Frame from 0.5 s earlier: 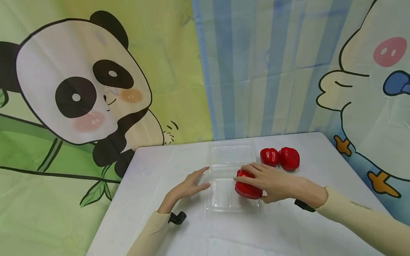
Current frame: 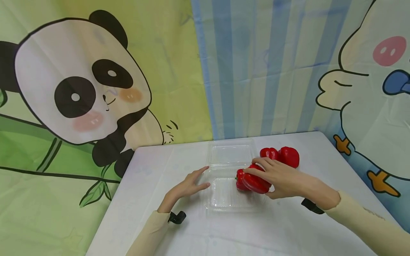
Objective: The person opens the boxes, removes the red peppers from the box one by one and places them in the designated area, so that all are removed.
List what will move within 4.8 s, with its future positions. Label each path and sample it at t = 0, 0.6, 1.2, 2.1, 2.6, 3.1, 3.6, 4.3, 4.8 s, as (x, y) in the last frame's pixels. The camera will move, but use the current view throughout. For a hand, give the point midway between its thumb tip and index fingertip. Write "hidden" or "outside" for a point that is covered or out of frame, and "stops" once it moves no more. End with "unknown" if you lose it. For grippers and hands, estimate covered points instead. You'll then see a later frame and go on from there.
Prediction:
red bell pepper: (256, 181) (270, 171) (275, 175) stops
right hand: (257, 186) (269, 176) (275, 179) (271, 178) (270, 177) (269, 178) (269, 178) (261, 176) (250, 180)

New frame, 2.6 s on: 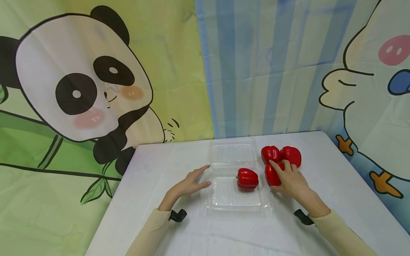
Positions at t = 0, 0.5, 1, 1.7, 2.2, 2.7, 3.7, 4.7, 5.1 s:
right hand: (271, 177) (271, 177) (271, 177) (263, 175) (252, 180) (247, 182) (245, 186) stops

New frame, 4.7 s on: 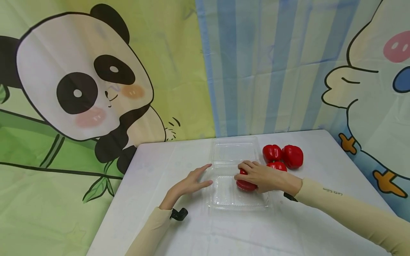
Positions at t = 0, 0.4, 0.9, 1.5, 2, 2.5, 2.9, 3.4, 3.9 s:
red bell pepper: (247, 180) (247, 179) (250, 177) (260, 173) (273, 170) (285, 169) (296, 169) (299, 175) (298, 176)
right hand: (246, 187) (247, 186) (249, 184) (259, 180) (272, 177) (284, 176) (293, 174) (296, 180) (293, 181)

